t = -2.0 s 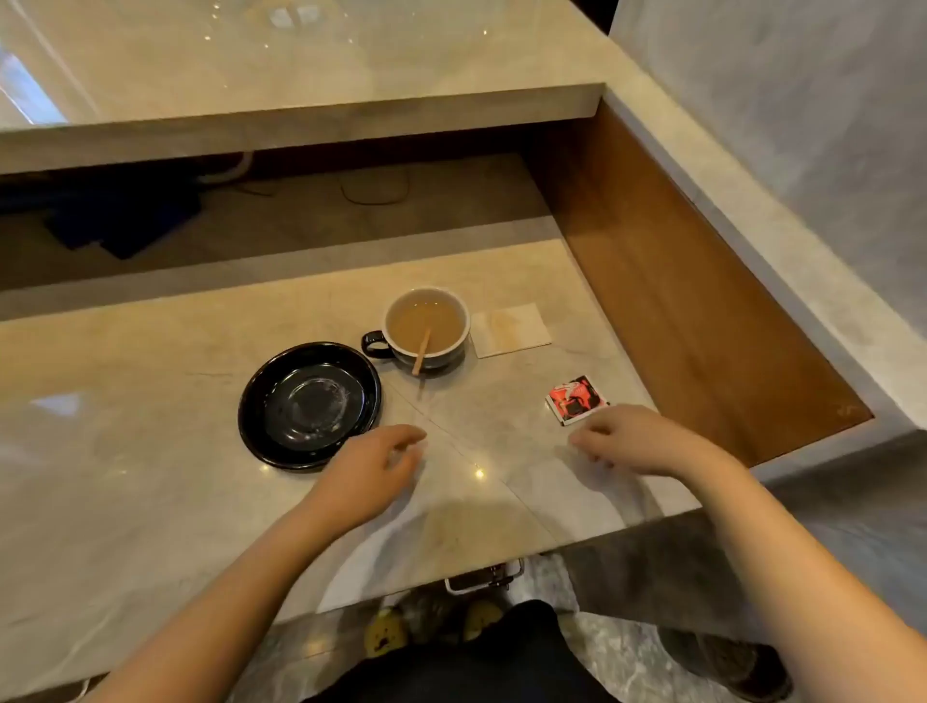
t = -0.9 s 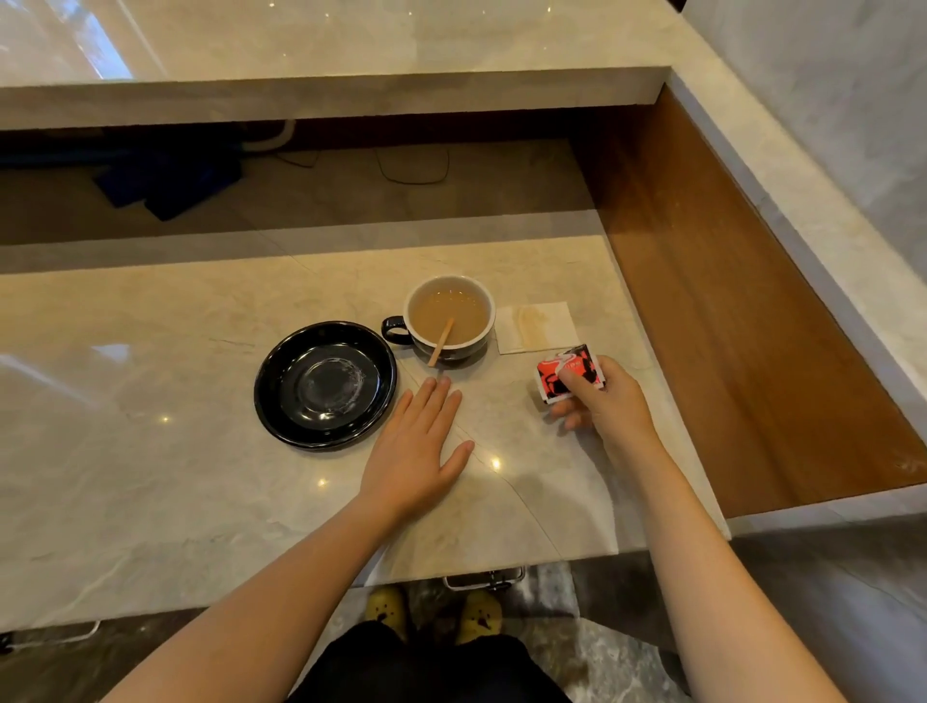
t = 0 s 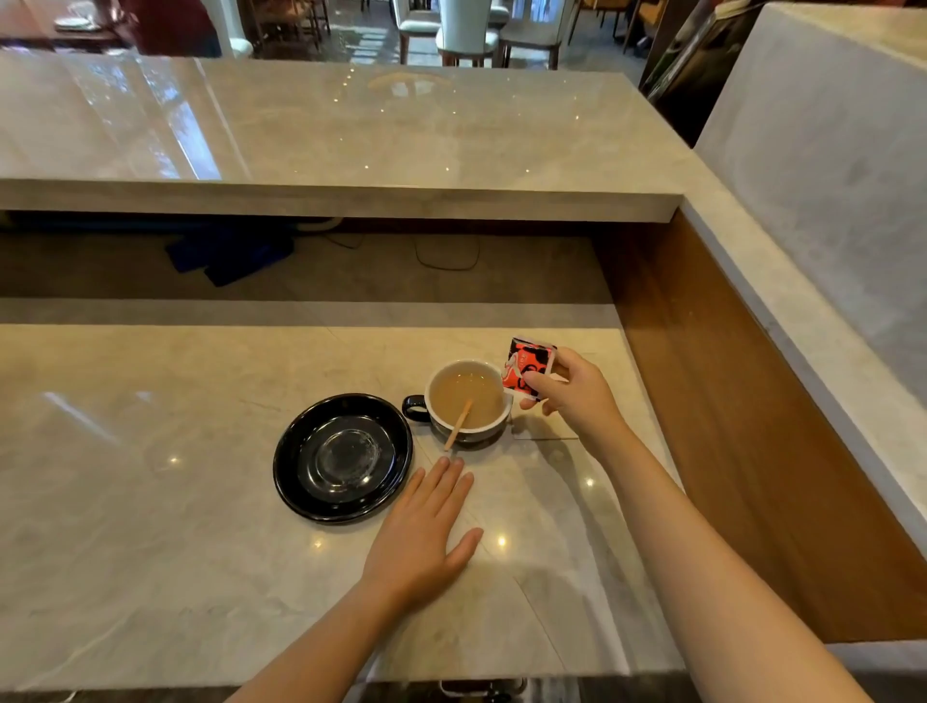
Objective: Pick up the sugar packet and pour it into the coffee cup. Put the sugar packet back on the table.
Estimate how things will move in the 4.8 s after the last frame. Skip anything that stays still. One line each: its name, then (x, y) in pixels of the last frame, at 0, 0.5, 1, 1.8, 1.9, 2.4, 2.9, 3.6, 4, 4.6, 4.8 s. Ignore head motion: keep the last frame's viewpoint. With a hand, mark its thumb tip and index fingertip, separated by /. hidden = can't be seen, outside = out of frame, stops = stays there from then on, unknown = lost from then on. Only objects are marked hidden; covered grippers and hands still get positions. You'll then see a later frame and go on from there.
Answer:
red and black sugar packet: (529, 365) (521, 370) (513, 373) (530, 376) (528, 378) (530, 357) (546, 421) (575, 499) (582, 504) (573, 509) (573, 509)
right hand: (527, 371)/(525, 351) (522, 370)/(523, 358) (516, 373)/(516, 361) (527, 372)/(532, 361) (525, 376)/(531, 362) (527, 363)/(534, 341) (564, 412)/(553, 409) (596, 493)/(584, 491) (603, 495)/(595, 486) (543, 450)/(546, 442) (467, 458)/(464, 421)

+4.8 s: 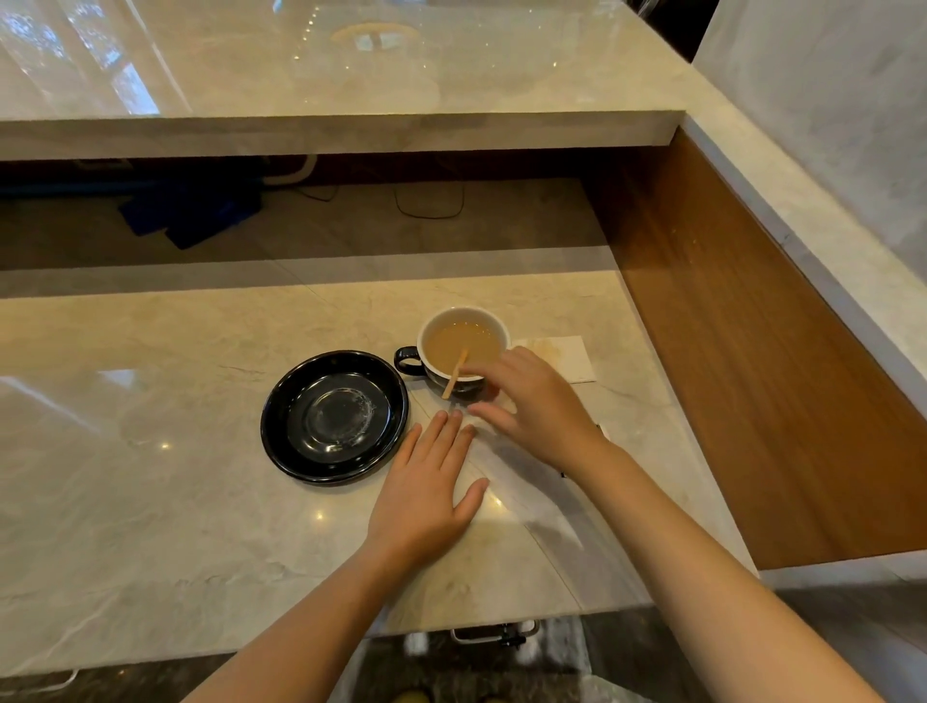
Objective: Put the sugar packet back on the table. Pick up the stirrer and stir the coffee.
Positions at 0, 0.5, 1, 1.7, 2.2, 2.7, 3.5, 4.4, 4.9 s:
wooden stirrer: (455, 374) (468, 346) (472, 323) (497, 325) (493, 355) (494, 335) (500, 329) (506, 322) (501, 305)
right hand: (468, 406)/(462, 368) (472, 325)/(474, 325) (487, 297)/(474, 311) (524, 296)/(505, 310) (521, 325)/(501, 339) (526, 317)/(506, 325) (529, 307)/(508, 318) (529, 292)/(515, 303) (526, 284)/(512, 287)

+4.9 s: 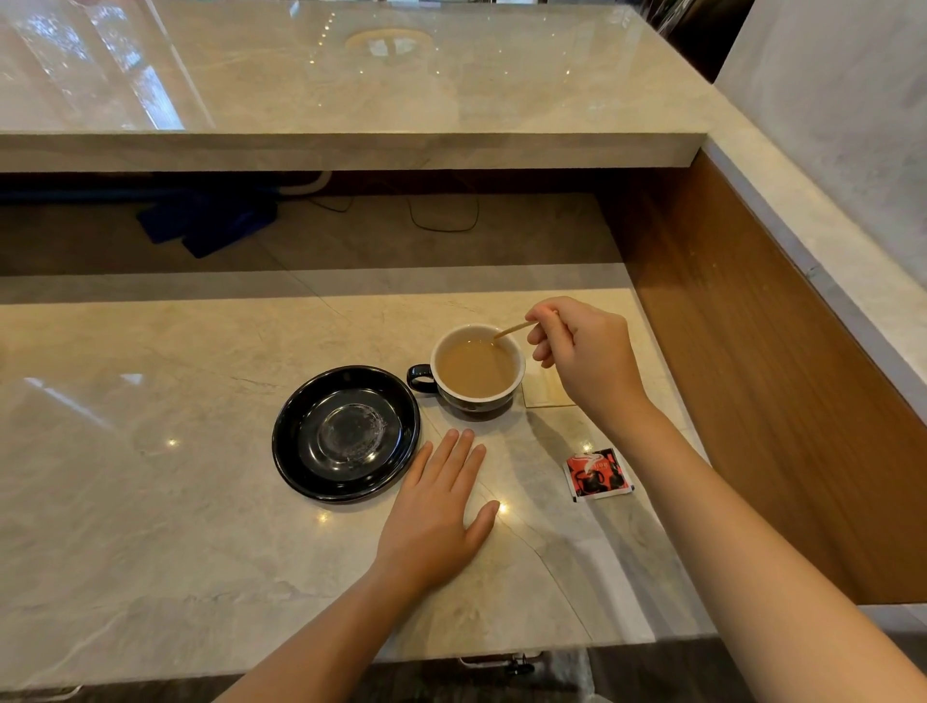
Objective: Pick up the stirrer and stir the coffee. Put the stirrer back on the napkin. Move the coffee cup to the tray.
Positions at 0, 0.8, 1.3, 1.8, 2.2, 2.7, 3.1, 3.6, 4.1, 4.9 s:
wooden stirrer: (517, 328) (586, 337) (572, 386) (579, 393) (563, 398) (566, 404) stops
left hand: (497, 497)/(481, 436) (497, 497)/(481, 435) (498, 498)/(483, 435) (496, 497)/(481, 434) (495, 497)/(482, 434) (495, 496)/(481, 435) (493, 495)/(479, 438) (423, 412)/(426, 373) (430, 376)/(426, 367) (430, 374)/(429, 385)
right hand: (544, 308)/(529, 310) (618, 346)/(602, 331) (587, 411)/(582, 405) (601, 422)/(603, 432) (572, 429)/(577, 439) (577, 436)/(582, 434) (512, 474)/(517, 438) (482, 492)/(518, 439) stops

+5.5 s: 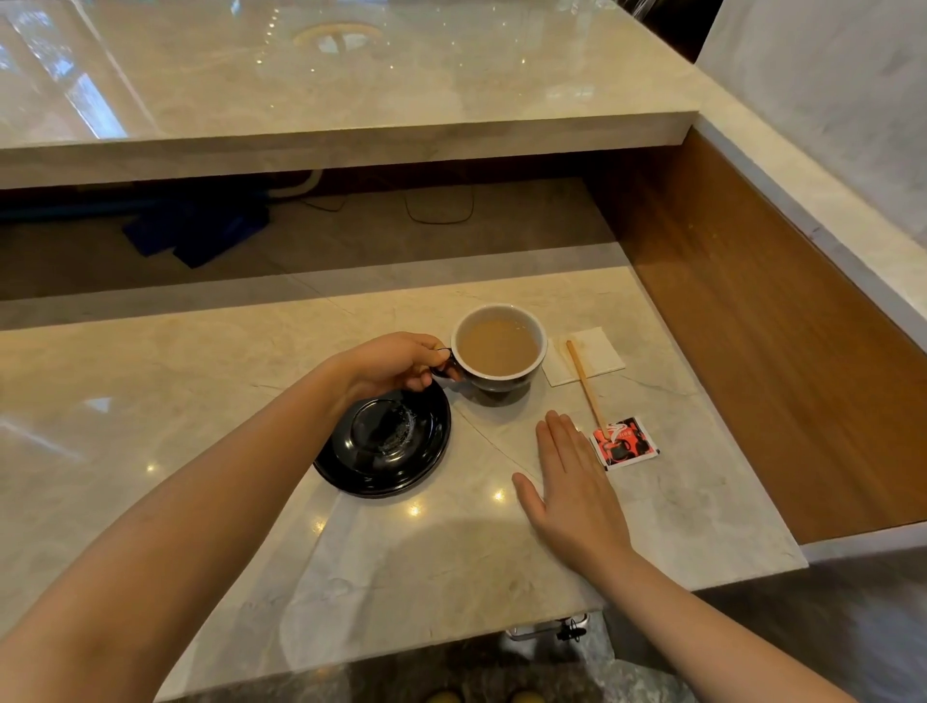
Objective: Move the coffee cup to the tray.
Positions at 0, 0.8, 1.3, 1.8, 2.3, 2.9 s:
black coffee cup with white interior: (498, 348) (399, 395) (386, 408) stops
left hand: (445, 358)/(447, 365) (340, 403)/(339, 418) (327, 418)/(323, 433) (330, 423)/(330, 437) (326, 432)/(342, 394) (319, 432)/(328, 409)

